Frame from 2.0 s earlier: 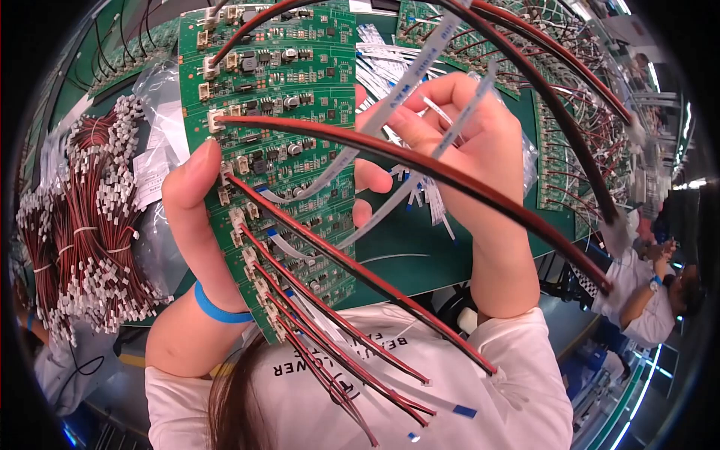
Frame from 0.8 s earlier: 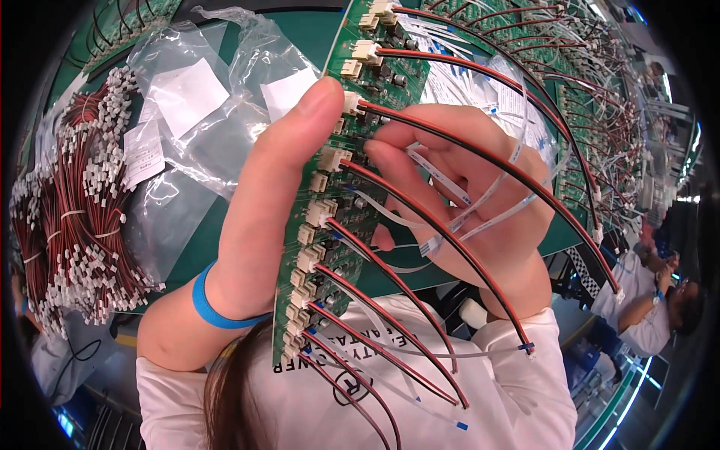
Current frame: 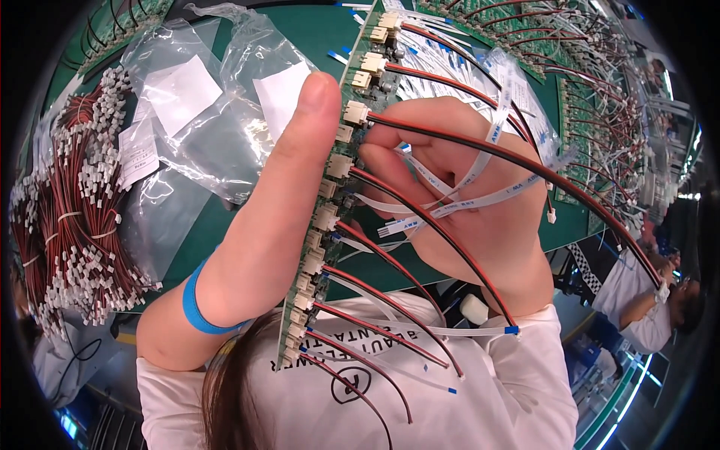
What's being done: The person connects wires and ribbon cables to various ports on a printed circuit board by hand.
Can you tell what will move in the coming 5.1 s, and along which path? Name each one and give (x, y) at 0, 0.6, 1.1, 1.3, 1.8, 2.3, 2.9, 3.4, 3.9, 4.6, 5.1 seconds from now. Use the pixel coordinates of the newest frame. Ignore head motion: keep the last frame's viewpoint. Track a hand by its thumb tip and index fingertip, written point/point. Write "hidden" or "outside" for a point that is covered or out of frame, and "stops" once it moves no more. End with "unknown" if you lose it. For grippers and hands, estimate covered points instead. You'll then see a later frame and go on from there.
green circuit board panel with red-black wires: (338, 191) (326, 191) (236, 155) (282, 147) (330, 170) (339, 188) (354, 189) (352, 192) (352, 192) (347, 195) (330, 200)
bunch of white ribbon cables with blue tips: (428, 177) (417, 160) (484, 82) (464, 88) (463, 114) (458, 136) (461, 148) (458, 158) (461, 157) (447, 162) (436, 127)
left hand: (296, 59)/(404, 102) (317, 59)/(396, 131) (159, 55)/(279, 34) (214, 43)/(347, 52) (265, 53)/(390, 91) (288, 73)/(400, 117) (306, 95)/(421, 126) (313, 80)/(400, 146) (322, 81)/(408, 147) (336, 84)/(403, 161) (332, 76)/(386, 96)
right hand: (382, 162)/(374, 129) (363, 140)/(362, 114) (431, 142)/(436, 89) (461, 95)/(425, 81) (420, 136)/(420, 76) (404, 135)/(409, 112) (407, 136)/(410, 113) (401, 152)/(408, 120) (410, 142)/(429, 122) (398, 142)/(419, 129) (385, 135)/(396, 108)

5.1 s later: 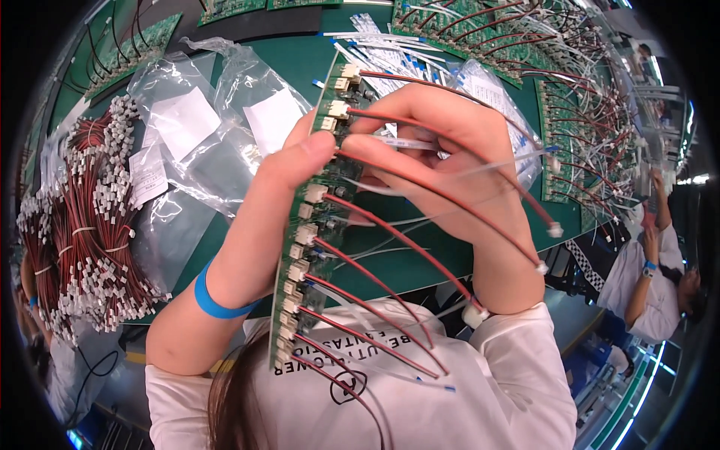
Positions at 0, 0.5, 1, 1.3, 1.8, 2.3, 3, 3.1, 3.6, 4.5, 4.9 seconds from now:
green circuit board panel with red-black wires: (315, 214) (273, 192) (272, 180) (294, 190) (315, 210) (323, 207) (325, 223) (317, 225) (310, 245) (304, 216) (261, 171)
bunch of white ribbon cables with blue tips: (405, 143) (475, 81) (493, 86) (480, 92) (425, 139) (431, 140) (425, 156) (419, 148) (414, 131) (407, 95) hidden
left hand: (307, 110)/(361, 120) (213, 97)/(321, 82) (202, 134)/(313, 102) (225, 99)/(355, 115) (279, 123)/(379, 140) (297, 134)/(380, 162) (327, 102)/(382, 103) (340, 107)/(389, 101) (334, 119)/(369, 93) (258, 71)/(355, 89) (130, 66)/(319, 5)
right hand: (360, 154)/(368, 130) (450, 120)/(444, 93) (499, 100)/(426, 83) (488, 97)/(460, 81) (381, 133)/(382, 111) (381, 128)/(388, 108) (369, 139)/(381, 108) (368, 133)/(383, 105) (367, 122)/(373, 115) (353, 109)/(366, 87) (423, 167)/(411, 139)

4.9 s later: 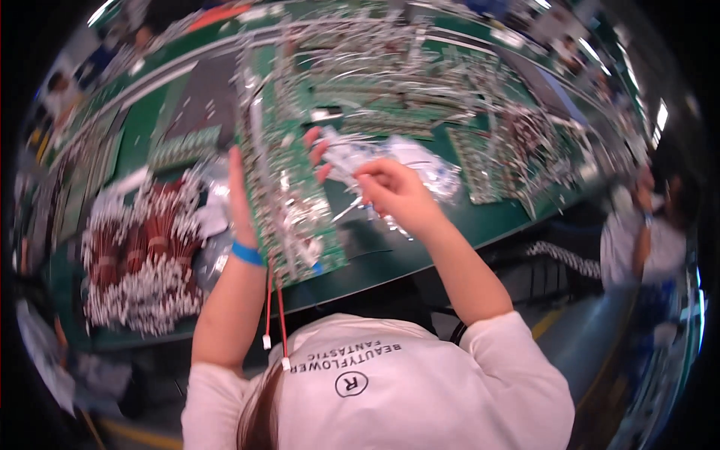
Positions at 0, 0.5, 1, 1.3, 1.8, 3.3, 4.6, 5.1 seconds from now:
green circuit board panel with red-black wires: (287, 197) (318, 216) (355, 168) (339, 81) (244, 23) (289, 111) stops
green circuit board panel with red-black wires: (183, 148) (183, 148) (183, 148) (186, 155) (187, 159) (193, 135) (251, 169) (242, 186)
bunch of white ribbon cables with blue tips: hidden hidden hidden hidden hidden hidden (351, 165) (323, 137)
left hand: (234, 147)/(300, 129) (242, 156)/(297, 136) (162, 188)/(156, 184) (178, 140)/(171, 148) (183, 170)/(179, 180) (150, 108)/(153, 112) (232, 133)/(273, 127) (214, 151)/(255, 138)
right hand: (355, 186)/(350, 179) (350, 204)/(328, 197) (374, 174)/(355, 167) (363, 78)/(343, 87) (264, 25)/(252, 37) (194, 123)/(193, 128) (351, 168)/(352, 163) (329, 144)/(324, 139)

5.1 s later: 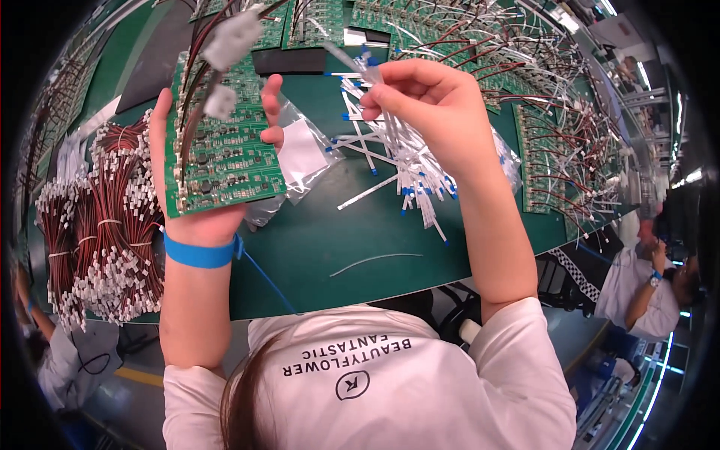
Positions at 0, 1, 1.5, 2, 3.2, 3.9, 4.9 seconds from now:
green circuit board panel with red-black wires: (223, 135) (263, 163) (275, 172) (273, 173) (262, 178) (262, 176) (262, 171)
bunch of white ribbon cables with blue tips: (369, 77) (351, 198) (334, 229) (349, 241) (315, 257) (330, 262) (323, 243)
left hand: (174, 86)/(250, 61) (224, 87)/(319, 77) (228, 106)/(296, 102) (221, 121)/(283, 115) (210, 120)/(266, 113) (208, 112)/(262, 104) (225, 100)/(284, 99)
right hand: (378, 91)/(369, 81) (327, 214)/(313, 188) (311, 239)/(298, 222) (321, 245)/(306, 230) (291, 246)/(280, 238) (289, 235)/(278, 235) (308, 233)/(285, 223)

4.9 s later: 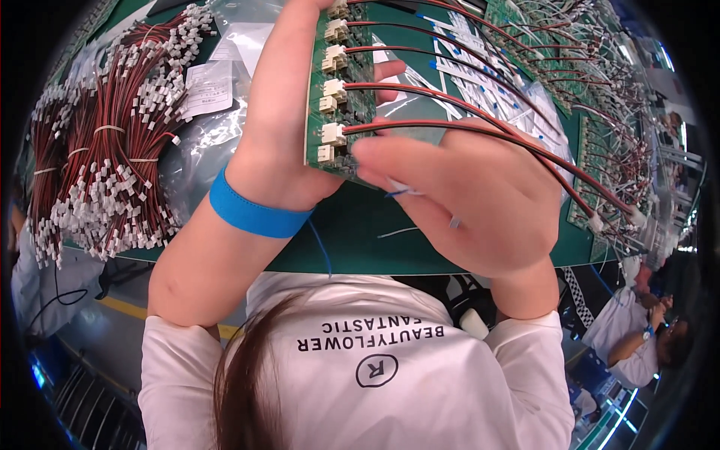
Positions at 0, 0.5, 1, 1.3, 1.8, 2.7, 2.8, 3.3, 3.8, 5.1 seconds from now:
green circuit board panel with red-black wires: (342, 88) (348, 85) (330, 75) (342, 87) (342, 96) (336, 102) (337, 98) (331, 94) (322, 82) (317, 106)
bunch of white ribbon cables with blue tips: (419, 197) (458, 196) (522, 223) (434, 220) (437, 210) (407, 213) (407, 210) (400, 208) (425, 163) (425, 223)
left hand: outside/(399, 14) outside/(395, 14) outside outside/(430, 21) outside/(423, 19) outside/(405, 22) outside/(402, 23) outside/(397, 24) outside (252, 17)/outside
right hand: (393, 179)/(381, 157) (396, 184)/(399, 166) (435, 179)/(446, 154) (376, 193)/(374, 174) (375, 198)/(378, 178) (360, 193)/(353, 180) (357, 189)/(353, 177) (355, 176)/(353, 168) (382, 177)/(389, 141) (351, 196)/(354, 181)

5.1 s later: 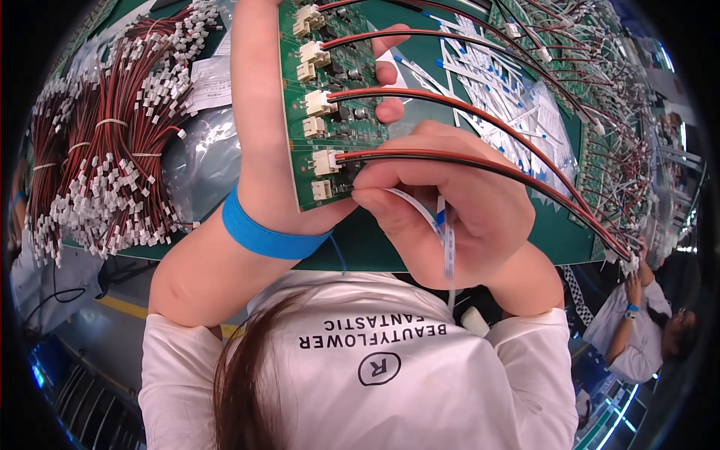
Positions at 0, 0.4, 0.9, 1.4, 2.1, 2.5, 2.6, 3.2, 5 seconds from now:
green circuit board panel with red-black wires: (332, 99) (333, 96) (301, 52) (321, 56) (373, 94) (371, 113) (371, 118) (380, 122) hidden
bunch of white ribbon cables with blue tips: (439, 219) (435, 222) (453, 152) (528, 170) (499, 176) (481, 192) (481, 190) (473, 205) (467, 209)
left hand: (270, 5)/outside outside outside outside (342, 1)/(431, 23) unknown
right hand: (363, 191)/(368, 177) (360, 189)/(359, 169) (392, 184)/(396, 127) (499, 158)/(496, 163) (440, 175)/(450, 95) (410, 193)/(430, 123) (414, 185)/(446, 103) (409, 200)/(487, 119) (408, 205)/(470, 101)

